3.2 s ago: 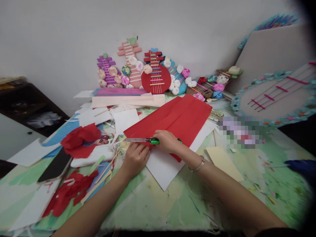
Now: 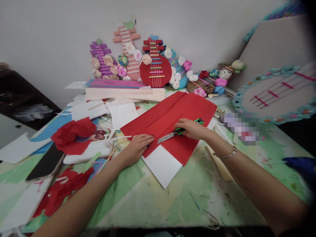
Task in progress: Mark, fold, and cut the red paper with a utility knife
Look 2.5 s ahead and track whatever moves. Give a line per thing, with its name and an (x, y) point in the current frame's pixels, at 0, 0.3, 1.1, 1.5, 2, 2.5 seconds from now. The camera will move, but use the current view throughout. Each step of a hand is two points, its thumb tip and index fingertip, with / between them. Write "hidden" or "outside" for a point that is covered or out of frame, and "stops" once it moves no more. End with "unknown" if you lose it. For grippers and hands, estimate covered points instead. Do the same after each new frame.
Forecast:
left hand: (146, 144)/(155, 140) (150, 139)/(156, 136) (150, 135)/(153, 135) (151, 137)/(153, 138) (155, 141)/(156, 140) (157, 143)/(157, 140)
right hand: (185, 133)/(176, 132) (185, 131)/(175, 131) (181, 131)/(172, 131) (176, 134)/(165, 135) (176, 137)/(167, 137) (177, 139)/(171, 140)

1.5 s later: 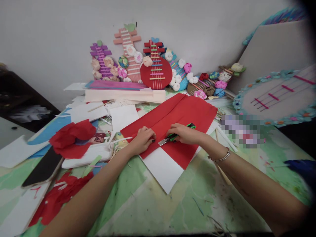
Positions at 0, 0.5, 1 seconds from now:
left hand: (152, 139)/(155, 140) (157, 144)/(157, 142) (159, 146)/(158, 143)
right hand: (177, 137)/(167, 137) (178, 140)/(169, 140) (179, 142)/(172, 142)

